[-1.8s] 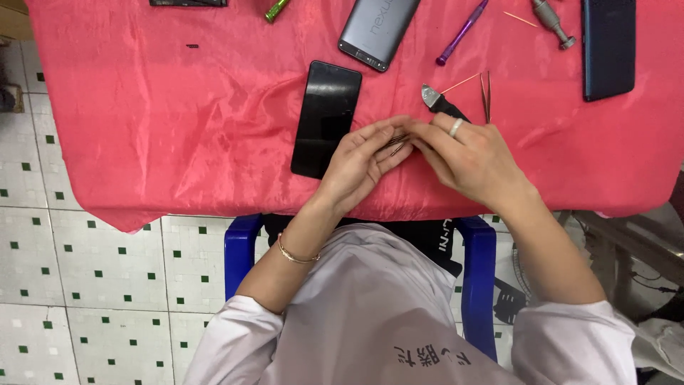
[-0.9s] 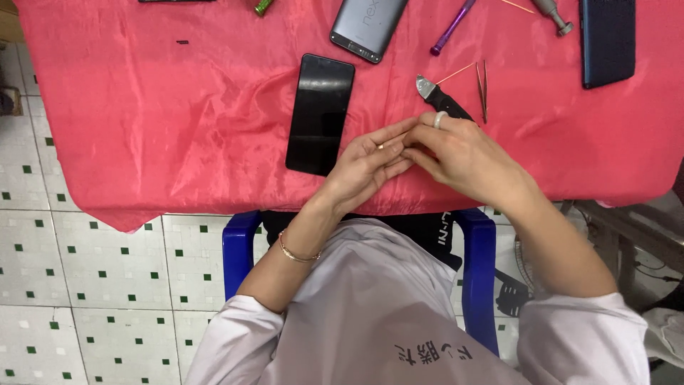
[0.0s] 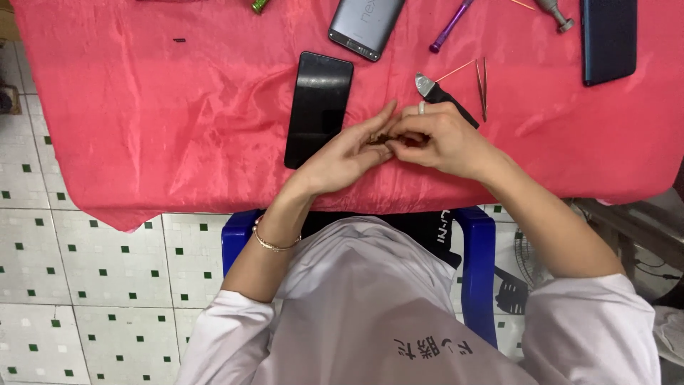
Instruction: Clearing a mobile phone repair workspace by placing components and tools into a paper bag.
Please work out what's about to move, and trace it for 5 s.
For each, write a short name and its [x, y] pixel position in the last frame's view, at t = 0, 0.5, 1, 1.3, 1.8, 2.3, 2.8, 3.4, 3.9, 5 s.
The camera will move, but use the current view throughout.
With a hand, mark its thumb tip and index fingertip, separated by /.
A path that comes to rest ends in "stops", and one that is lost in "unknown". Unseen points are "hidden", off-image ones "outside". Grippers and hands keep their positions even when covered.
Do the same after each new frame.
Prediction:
bunch of small screwdriver bits: [383, 138] [386, 121] [402, 111] [393, 124] [401, 114] [405, 117] [391, 113] [383, 110] [381, 110] [394, 127]
left hand: [385, 153]/[396, 99] [382, 130]/[390, 95] [367, 116]/[390, 108] [352, 137]/[357, 139] [368, 137]/[369, 128] [365, 131]/[363, 126] [385, 119]/[392, 105] [379, 112]/[378, 96] [373, 105]/[373, 92] [392, 122]/[393, 106]
right hand: [387, 145]/[387, 139] [396, 131]/[391, 129] [405, 123]/[404, 116] [401, 134]/[398, 130] [405, 129]/[405, 128] [409, 128]/[408, 130] [398, 120]/[399, 117] [391, 122]/[390, 118] [412, 138]/[414, 128] [419, 129]/[420, 123]

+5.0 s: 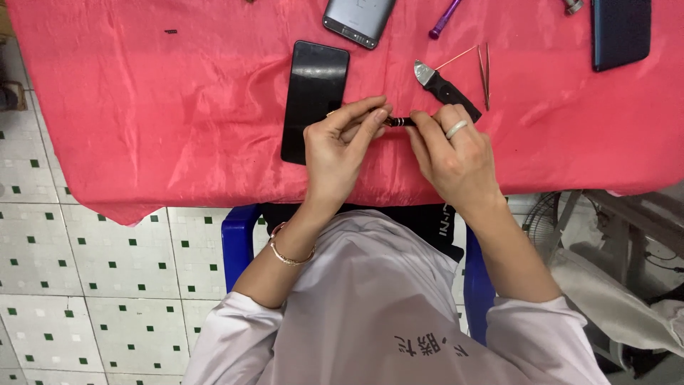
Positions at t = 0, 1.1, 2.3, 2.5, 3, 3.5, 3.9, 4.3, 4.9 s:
black screwdriver with silver rings: [406, 122] [415, 129] [395, 146] [398, 136] [401, 152] [394, 158] [393, 162] [405, 149] [431, 116]
left hand: [383, 114]/[384, 97] [404, 117]/[409, 99] [394, 136]/[400, 119] [395, 136]/[405, 124] [408, 155]/[417, 139] [403, 160]/[413, 148] [404, 164]/[415, 155] [410, 155]/[417, 143] [414, 132]/[433, 119]
right hand: [413, 121]/[414, 115] [407, 126]/[408, 117] [445, 120]/[426, 113] [441, 125]/[432, 125] [417, 144]/[424, 127] [412, 152]/[411, 141] [415, 163]/[417, 149] [431, 156]/[429, 157] [479, 100]/[484, 103]

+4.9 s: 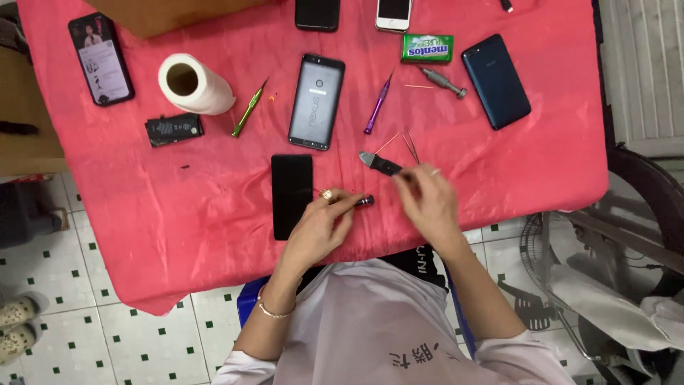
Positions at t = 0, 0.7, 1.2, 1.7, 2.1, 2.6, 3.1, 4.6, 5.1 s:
black screwdriver with silver rings: [355, 203] [336, 182] [318, 184] [308, 197] [308, 202] hidden hidden hidden hidden
metal tweezers: [410, 148] [347, 186] hidden hidden hidden hidden hidden hidden hidden
grey metal screwdriver: [440, 80] [440, 80] [440, 80] [425, 98] [385, 104] [327, 187] hidden [297, 177] [266, 218]
purple screwdriver: [378, 105] [378, 105] [378, 105] [378, 105] [378, 105] [328, 194] hidden [289, 181] [239, 191]
black-handled pry knife: [385, 166] [385, 166] [385, 166] [385, 166] [385, 166] [385, 166] [388, 172] [296, 162] [239, 175]
left hand: [353, 211]/[365, 199] [339, 182]/[329, 159] [302, 158]/[314, 156] [310, 169]/[313, 167] [315, 175]/[317, 172] [302, 157]/[315, 158] [256, 131]/[248, 113] [280, 136]/[290, 140] [210, 155]/[230, 154]
right hand: [396, 179]/[400, 180] [349, 186]/[345, 174] [389, 127]/[389, 118] [416, 110]/[424, 99] [367, 112]/[382, 116] [328, 198]/[327, 180] [384, 185]/[387, 165] [325, 142]/[321, 109] unknown

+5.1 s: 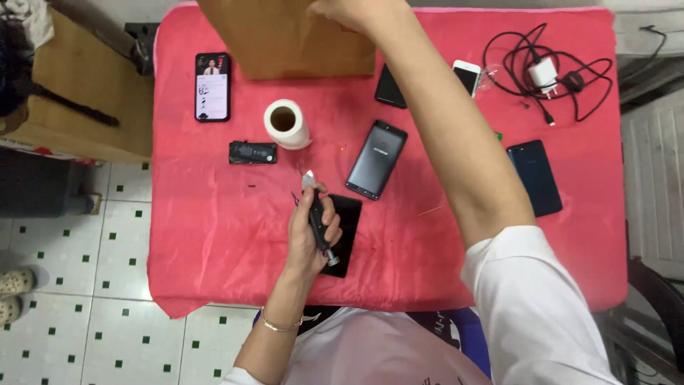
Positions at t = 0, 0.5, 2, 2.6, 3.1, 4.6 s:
grey metal screwdriver: [327, 251] [261, 282] hidden hidden hidden hidden
purple screwdriver: [310, 222] [219, 242] hidden [423, 287] [423, 287] hidden
black-handled pry knife: [315, 209] [240, 242] hidden hidden hidden hidden
black phone battery: [253, 153] [253, 153] [253, 153] [258, 160] [257, 160] [426, 285]
left hand: [309, 188]/[324, 191] [241, 230]/[251, 226] [418, 313]/[424, 307] [250, 179]/[260, 149] [263, 171]/[254, 161] [344, 233]/[315, 225]

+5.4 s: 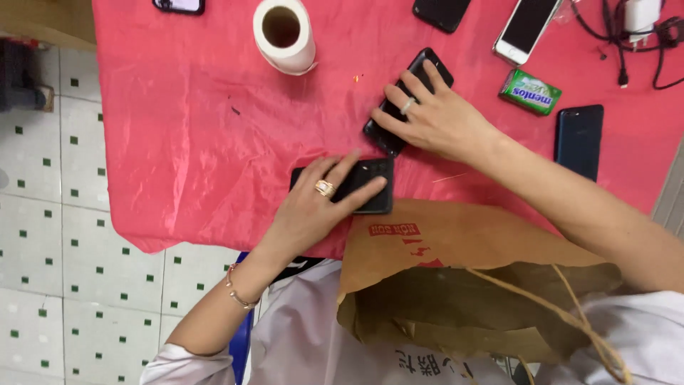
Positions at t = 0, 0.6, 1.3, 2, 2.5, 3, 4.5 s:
black smartphone: [344, 186] [371, 118] [401, 137] [407, 128] [492, 104] outside [412, 241]
grey Nexus smartphone: [408, 102] [438, 109] [415, 113] [403, 122] [482, 96] hidden [402, 227]
white and silver iPhone: [528, 26] [528, 26] [528, 26] outside [486, 62] hidden [379, 206]
left hand: [341, 181]/[382, 179] [385, 110]/[381, 85] [413, 137]/[442, 110] [420, 108]/[433, 115] [518, 46]/[473, 13] [505, 315]/[536, 187] [373, 266]/[382, 239]
right hand: [399, 117]/[378, 108] [432, 136]/[416, 120] [513, 54]/[523, 41] [537, 16]/[546, 7] [501, 98]/[499, 56] outside [585, 315]/[584, 299]

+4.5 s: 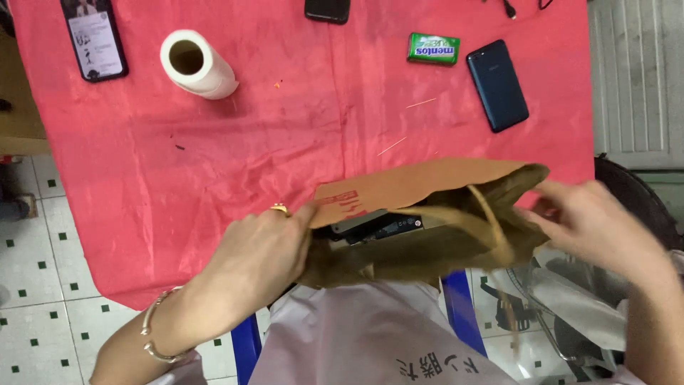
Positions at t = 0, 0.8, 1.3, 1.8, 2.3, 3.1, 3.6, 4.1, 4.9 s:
brown paper bag: [422, 225] [352, 194] [360, 201] [355, 200] [344, 222] [358, 208] [355, 200] [370, 218] [354, 189]
white and silver iPhone: [354, 220] [354, 220] [354, 220] [354, 220] [344, 217] [327, 210] [317, 210] [311, 210] [317, 207]
dark blue smartphone: [497, 86] [497, 86] [497, 86] [499, 84] [511, 75] [365, 226] hidden hidden hidden
left hand: [302, 228]/[309, 205] [229, 198]/[236, 173] [243, 199]/[236, 176] [297, 261]/[303, 261] [315, 216]/[311, 215] [279, 226]/[309, 171] [265, 211]/[278, 186] [338, 216]/[350, 207] [355, 213]/[351, 199]
right hand: [519, 217]/[516, 204] [464, 189]/[484, 200] [491, 176]/[492, 182] [488, 124]/[513, 95] [519, 96]/[525, 105] [426, 226]/[374, 197] [371, 199]/[356, 202] [392, 185]/[377, 173] [346, 165]/[356, 174]

